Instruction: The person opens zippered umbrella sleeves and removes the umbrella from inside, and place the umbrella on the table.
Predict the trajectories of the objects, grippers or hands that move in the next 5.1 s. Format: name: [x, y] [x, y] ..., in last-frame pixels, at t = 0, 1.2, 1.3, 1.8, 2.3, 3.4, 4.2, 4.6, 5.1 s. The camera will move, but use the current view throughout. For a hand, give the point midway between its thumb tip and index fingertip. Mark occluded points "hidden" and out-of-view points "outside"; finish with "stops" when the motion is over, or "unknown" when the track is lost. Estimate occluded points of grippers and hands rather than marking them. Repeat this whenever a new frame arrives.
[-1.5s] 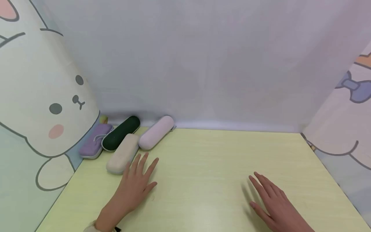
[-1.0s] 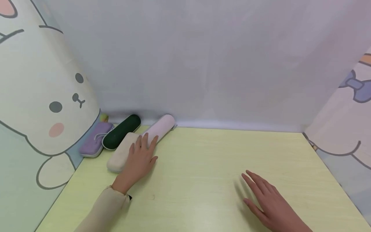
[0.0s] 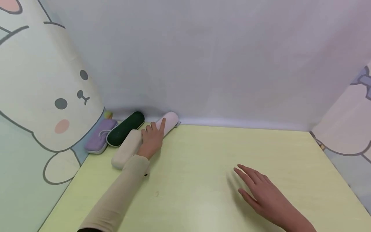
pale pink zippered umbrella case: [162, 128] [172, 141] [173, 143] [184, 151] [193, 161] [199, 162] stops
left hand: [161, 128] [167, 143] [168, 144] [178, 154] [188, 163] [200, 166] stops
right hand: [239, 183] [225, 169] [222, 168] [214, 164] [211, 163] [219, 165] [220, 177] [216, 179] [215, 179]

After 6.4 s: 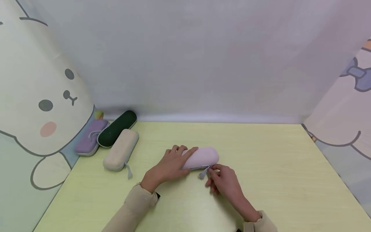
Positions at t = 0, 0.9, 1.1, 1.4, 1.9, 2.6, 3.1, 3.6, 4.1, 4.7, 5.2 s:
left hand: [194, 161] [194, 161] [193, 161] [194, 161] [194, 161] [194, 162] [193, 163] [193, 165] [193, 166] [194, 167] [194, 169]
right hand: [208, 174] [212, 173] [213, 172] [214, 173] [217, 173] [222, 171] [224, 168] [225, 166] stops

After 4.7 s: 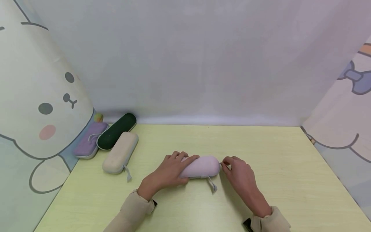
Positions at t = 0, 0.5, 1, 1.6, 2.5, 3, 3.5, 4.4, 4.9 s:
pale pink zippered umbrella case: [193, 167] [194, 168] [194, 169] [194, 169] [194, 169] [194, 169] [194, 170] [196, 174] [196, 174]
right hand: [223, 168] [222, 167] [221, 166] [220, 164] [215, 162] [213, 161] [213, 163] [218, 177] [217, 177]

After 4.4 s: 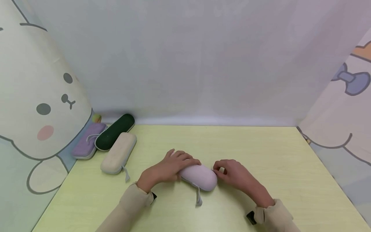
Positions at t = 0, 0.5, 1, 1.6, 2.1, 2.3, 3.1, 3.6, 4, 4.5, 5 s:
pale pink zippered umbrella case: [194, 173] [194, 173] [194, 173] [193, 172] [191, 171] [191, 171] [187, 173] [187, 174] [188, 175] stops
left hand: [189, 171] [189, 170] [188, 169] [184, 163] [188, 164] [189, 165] [188, 165] [188, 166] [190, 167] stops
right hand: [215, 176] [215, 176] [213, 180] [213, 183] [212, 187] [210, 188] [202, 197] [202, 196] [204, 192] [205, 189] [206, 186]

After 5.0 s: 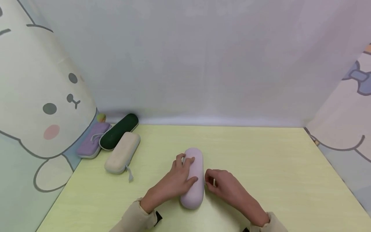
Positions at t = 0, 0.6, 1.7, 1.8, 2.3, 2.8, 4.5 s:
right hand: [209, 187] [208, 184] [208, 175] [208, 175] [208, 172] [207, 169] unknown

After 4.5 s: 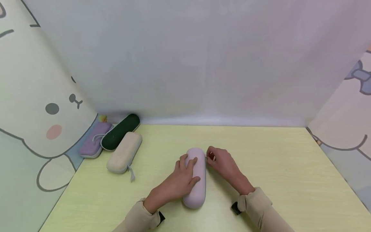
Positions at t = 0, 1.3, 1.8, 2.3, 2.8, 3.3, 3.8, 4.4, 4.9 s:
pale pink zippered umbrella case: [195, 178] [196, 178] [190, 174] [187, 170] [184, 166] stops
left hand: [198, 170] [203, 176] [195, 176] [190, 173] [188, 168] stops

